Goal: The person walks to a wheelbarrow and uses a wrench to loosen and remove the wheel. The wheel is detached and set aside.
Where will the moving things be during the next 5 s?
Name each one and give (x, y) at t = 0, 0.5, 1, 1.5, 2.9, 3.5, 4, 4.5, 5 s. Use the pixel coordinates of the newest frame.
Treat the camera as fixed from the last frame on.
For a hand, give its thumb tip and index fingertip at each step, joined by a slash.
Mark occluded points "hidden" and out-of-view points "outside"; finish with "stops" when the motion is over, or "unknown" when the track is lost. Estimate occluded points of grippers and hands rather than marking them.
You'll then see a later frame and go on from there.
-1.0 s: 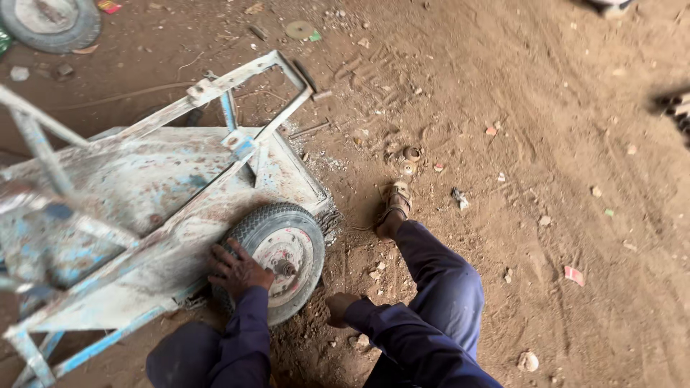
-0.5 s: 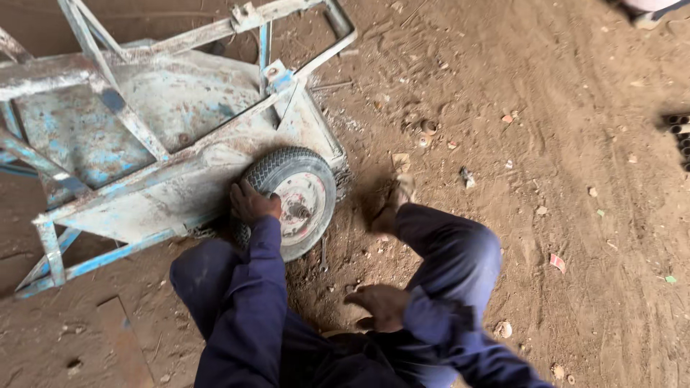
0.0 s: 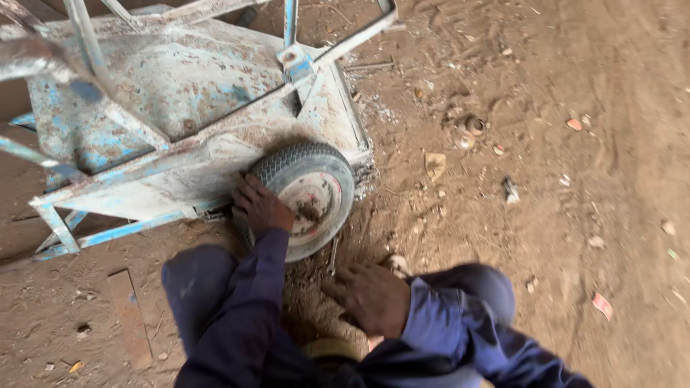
wheelbarrow wheel with rusty white hub: (299, 202) (330, 19) outside outside outside outside outside hidden hidden
left hand: (288, 199)/(244, 173) (314, 184)/(291, 166) (305, 218)/(287, 203) (224, 313)/(196, 332) outside outside outside (5, 294)/(0, 301) (78, 257)/(58, 260)
right hand: (343, 325)/(326, 287) (369, 284)/(360, 268) (343, 267)/(336, 252) (407, 254)/(399, 250) (305, 172)/(322, 182) (246, 153)/(259, 156) (204, 131)/(213, 142) (209, 110)/(213, 118) (236, 168)/(245, 176)

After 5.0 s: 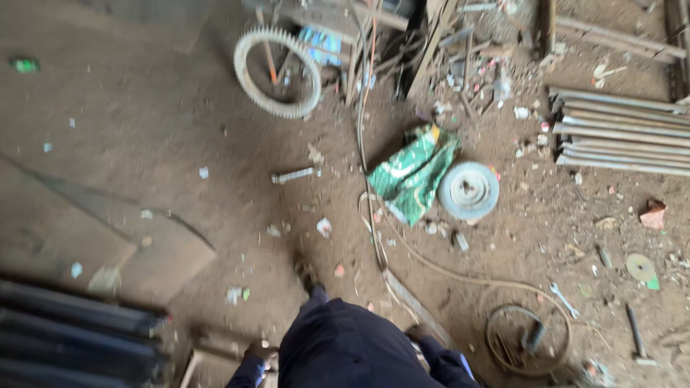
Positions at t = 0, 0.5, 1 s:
left hand: (286, 337)/(271, 329) (289, 246)/(281, 243) (291, 179)/(283, 174)
right hand: (389, 318)/(391, 321) (375, 255)/(376, 257) (394, 173)/(397, 175)

